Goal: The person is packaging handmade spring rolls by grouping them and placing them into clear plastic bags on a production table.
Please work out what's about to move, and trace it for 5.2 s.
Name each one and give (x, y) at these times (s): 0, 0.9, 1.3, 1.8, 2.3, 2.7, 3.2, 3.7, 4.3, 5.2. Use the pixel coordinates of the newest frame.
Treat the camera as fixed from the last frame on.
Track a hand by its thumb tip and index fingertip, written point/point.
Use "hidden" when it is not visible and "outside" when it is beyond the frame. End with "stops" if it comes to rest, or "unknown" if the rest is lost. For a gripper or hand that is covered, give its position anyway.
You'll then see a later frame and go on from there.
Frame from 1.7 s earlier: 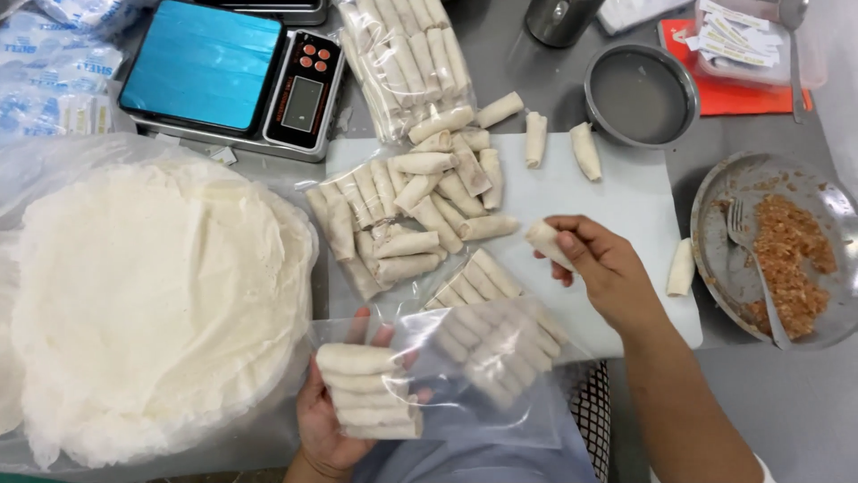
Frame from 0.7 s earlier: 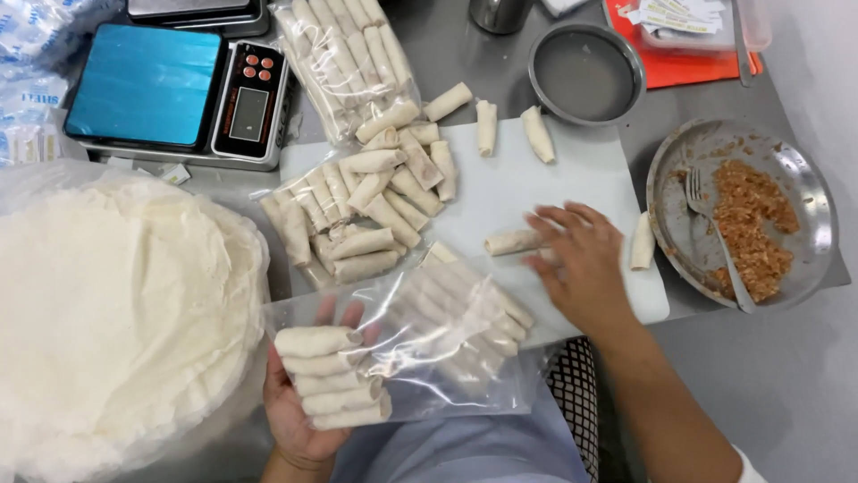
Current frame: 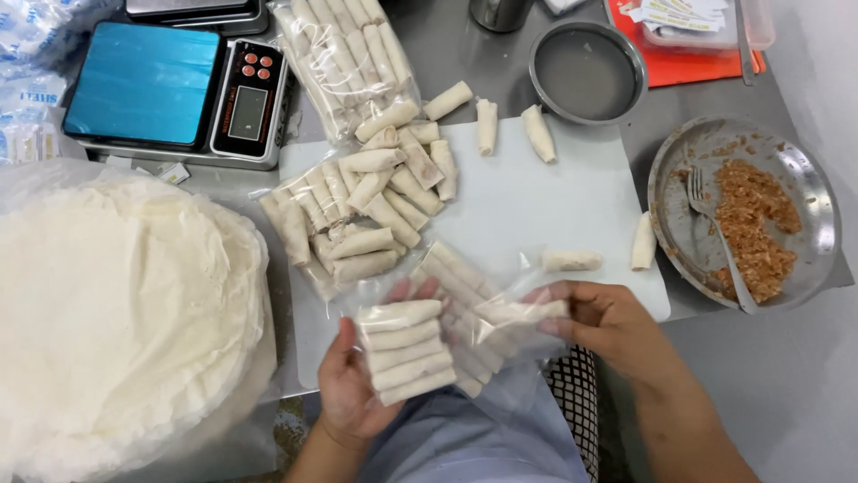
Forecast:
clear plastic bag of spring rolls: (432, 345) (448, 348) (468, 357) (472, 367) (466, 366) (473, 366) (463, 363) (471, 368) (458, 337) (447, 336)
spring roll: (520, 311) (564, 321) (525, 319) (523, 325) (493, 322) (500, 320) (472, 313) (475, 320) (452, 293) (444, 284)
left hand: (347, 315)/(410, 283) (358, 320)/(420, 285) (397, 323)/(452, 292) (400, 319)/(475, 304) (389, 313)/(470, 305) (398, 312)/(473, 302) (388, 311)/(462, 301) (403, 319)/(477, 328) (397, 293)/(405, 263) (294, 235)/(309, 197)
right hand: (542, 329)/(528, 303) (562, 341)/(542, 297) (550, 344)/(531, 299) (546, 336)/(563, 319) (524, 344)/(523, 308) (528, 334)/(534, 328) (525, 367)/(513, 316) (524, 377)/(510, 314) (552, 333)/(531, 304) (383, 161)/(388, 152)

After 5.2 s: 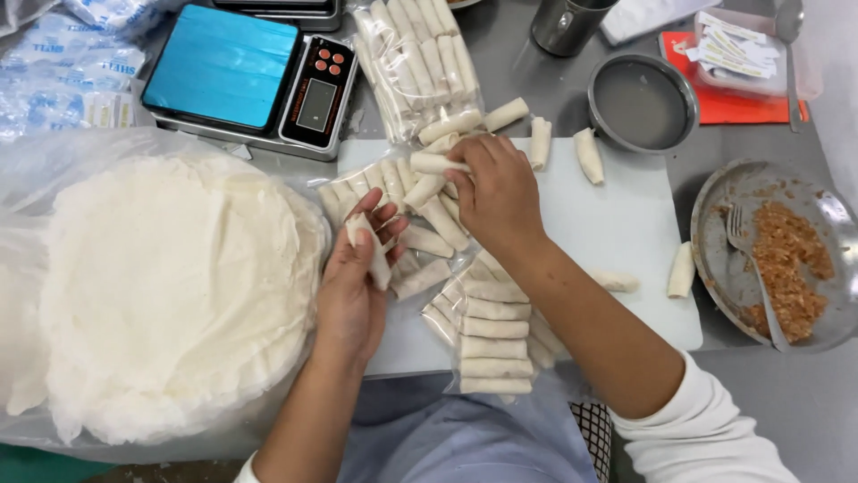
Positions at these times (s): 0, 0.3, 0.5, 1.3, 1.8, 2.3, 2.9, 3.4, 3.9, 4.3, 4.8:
bunch of six spring rolls: (367, 251) (389, 258) (382, 265) (384, 288) (393, 283) (376, 274) (423, 275) (411, 287) (409, 277) (430, 283) (406, 285)
spring roll: (476, 168) (476, 168) (476, 168) (476, 168) (476, 168) (476, 168) (476, 168) (475, 169) (467, 196) (480, 263) (520, 259)
left hand: (361, 228)/(372, 194) (387, 244)/(386, 218) (378, 251)/(375, 224) (409, 281)/(391, 252) (404, 279)/(385, 255) (396, 263)/(378, 238) (443, 279)/(422, 243) (425, 273)/(417, 247) (420, 261)/(414, 241) (450, 279)/(439, 246) (418, 274)/(411, 251)
right hand: (446, 168)/(451, 160) (430, 229)/(430, 232) (428, 232)/(440, 203) (432, 262)/(435, 224) (445, 231)/(432, 229) (435, 204)/(427, 193) (465, 260)/(464, 231) (473, 171)/(484, 155) (456, 227)/(466, 161) (479, 285)/(483, 234) (499, 198)/(503, 187)

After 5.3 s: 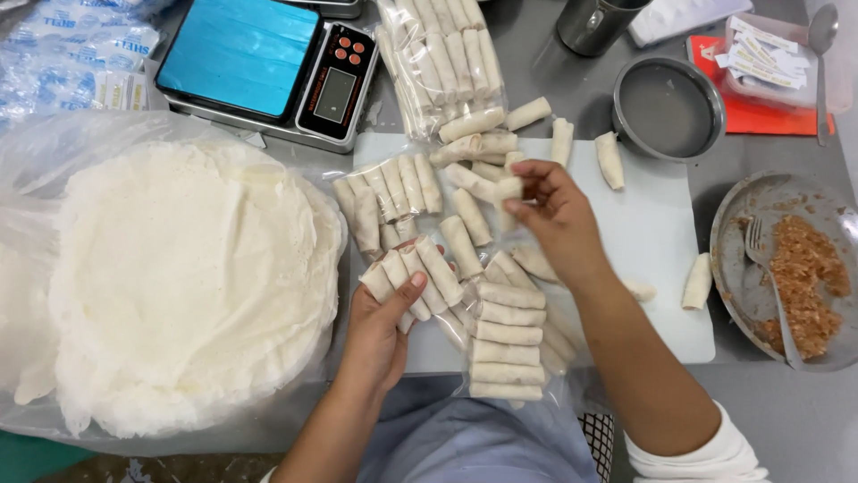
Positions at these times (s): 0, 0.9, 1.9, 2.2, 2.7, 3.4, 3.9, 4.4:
clear plastic bag of spring rolls: (509, 343) (509, 343) (509, 343) (509, 343) (509, 343) (531, 352) (500, 304) (505, 313)
bunch of six spring rolls: (412, 282) (474, 308) (468, 294) (478, 295) (494, 296) (574, 296) (679, 298) (665, 461)
left hand: (428, 271)/(419, 245) (483, 311)/(482, 267) (465, 291)/(467, 255) (479, 293)/(479, 254) (493, 296)/(489, 257) (564, 418)/(534, 312) (494, 381)/(492, 323) (520, 425)/(521, 427)
right hand: (510, 204)/(521, 168) (513, 315)/(513, 263) (522, 284)/(521, 253) (536, 295)/(539, 265) (561, 297)/(549, 270) (570, 343)/(597, 251) (680, 335)/(712, 265) outside/(665, 397)

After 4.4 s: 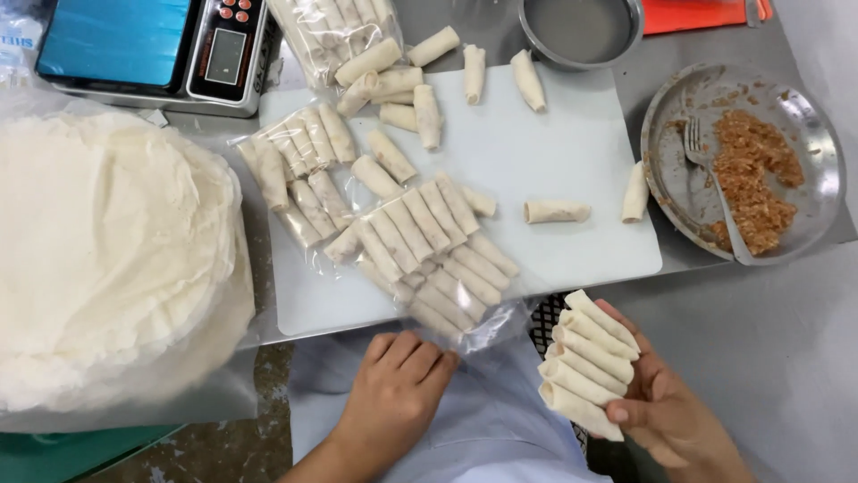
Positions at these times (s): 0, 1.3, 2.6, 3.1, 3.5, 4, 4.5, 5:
clear plastic bag of spring rolls: (426, 248) (439, 262) (443, 267) (431, 261) (431, 261) (432, 256) (517, 316) (637, 287)
spring roll: (556, 211) (556, 211) (556, 211) (556, 211) (556, 211) (556, 211) (556, 211) (523, 187)
bunch of six spring rolls: (589, 365) (513, 336) (467, 293) (458, 288) (458, 288) (455, 292) (531, 356) (633, 328)
bunch of three spring rolls: hidden hidden hidden hidden hidden (341, 290) (379, 240) (367, 251)
left hand: (448, 355)/(450, 357) (499, 372)/(497, 373) (509, 377)/(525, 372) (375, 290)/(384, 294) (316, 183)/(295, 135) (346, 285)/(353, 257) (398, 234)/(388, 204) (529, 200)/(520, 182)
right hand: (607, 410)/(601, 308) (525, 377)/(556, 315) (486, 346)/(526, 253) (553, 350)/(535, 240) (367, 189)/(389, 179) (447, 256)/(484, 262) (563, 345)/(531, 290) (665, 316)/(658, 277)

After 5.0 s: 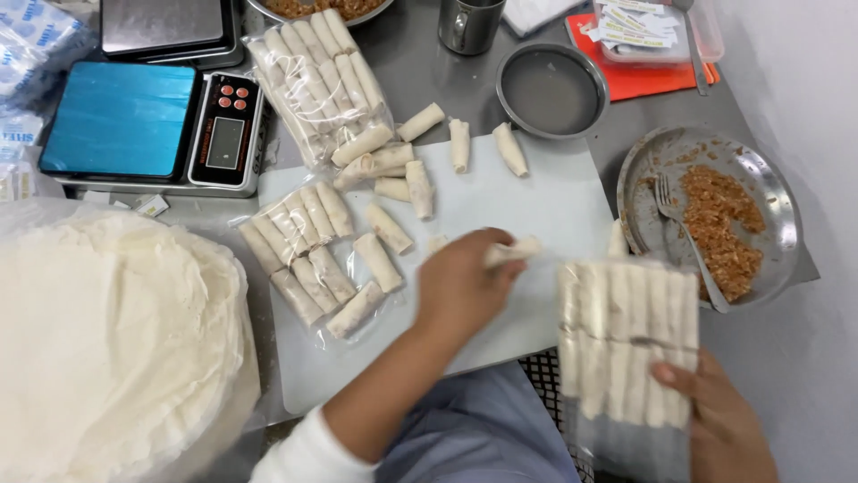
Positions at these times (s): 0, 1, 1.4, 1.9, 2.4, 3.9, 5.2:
clear plastic bag of spring rolls: (627, 343) (538, 264) stops
bunch of six spring rolls: (627, 381) (536, 296) stops
bunch of three spring rolls: (370, 326) (349, 341) (359, 346) (353, 360) (323, 359) (323, 351) (399, 370)
spring roll: hidden (386, 264) (386, 264) (386, 264) (449, 213) (454, 238) (454, 238)
spring roll: hidden (394, 303) (416, 314) (427, 285) hidden (432, 200) (437, 208)
left hand: (520, 262)/(510, 244) (364, 335)/(355, 319) (348, 332)/(345, 289) (355, 341)/(351, 311) (306, 335)/(323, 311) (322, 334)/(318, 299) (330, 327)/(334, 314)
right hand: (656, 369)/(645, 325) (390, 343)/(398, 298) (396, 349)/(422, 306) (427, 302)/(430, 279) (462, 232)/(465, 210) (408, 220)/(422, 189) (414, 379)/(393, 338)

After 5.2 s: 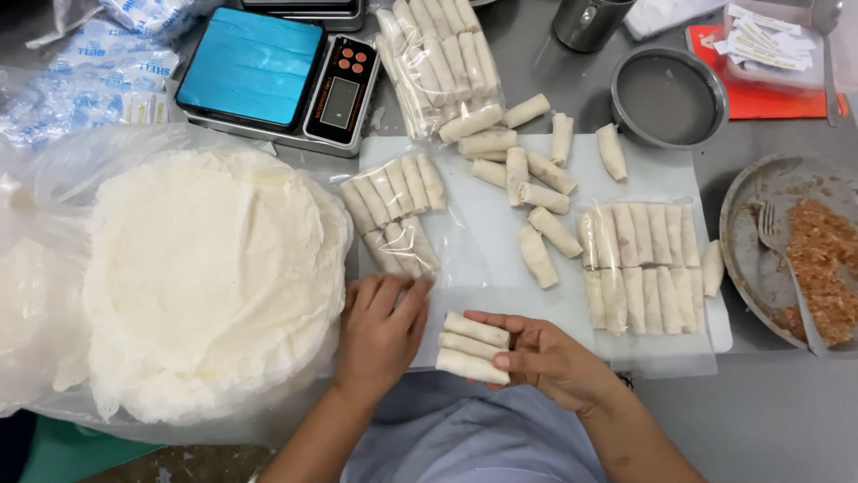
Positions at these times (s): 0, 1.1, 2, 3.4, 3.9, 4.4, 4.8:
clear plastic bag of spring rolls: (398, 220) (432, 247) (430, 252) (505, 376) (493, 394) (488, 392) (478, 391)
bunch of three spring rolls: (473, 349) (484, 257) (465, 254) (557, 355) (541, 371) (531, 369) (516, 366)
left hand: (422, 292)/(428, 281) (503, 299)/(504, 297) (500, 349)/(505, 341) (422, 328)/(517, 322) (416, 337)/(510, 337) (405, 334)/(518, 335) (392, 331)/(508, 330)
right hand: (493, 359)/(467, 318) (504, 288)/(522, 243) (481, 286)/(498, 247) (560, 450)/(580, 315) (552, 469)/(520, 366) (530, 454)/(504, 360) (509, 456)/(492, 332)

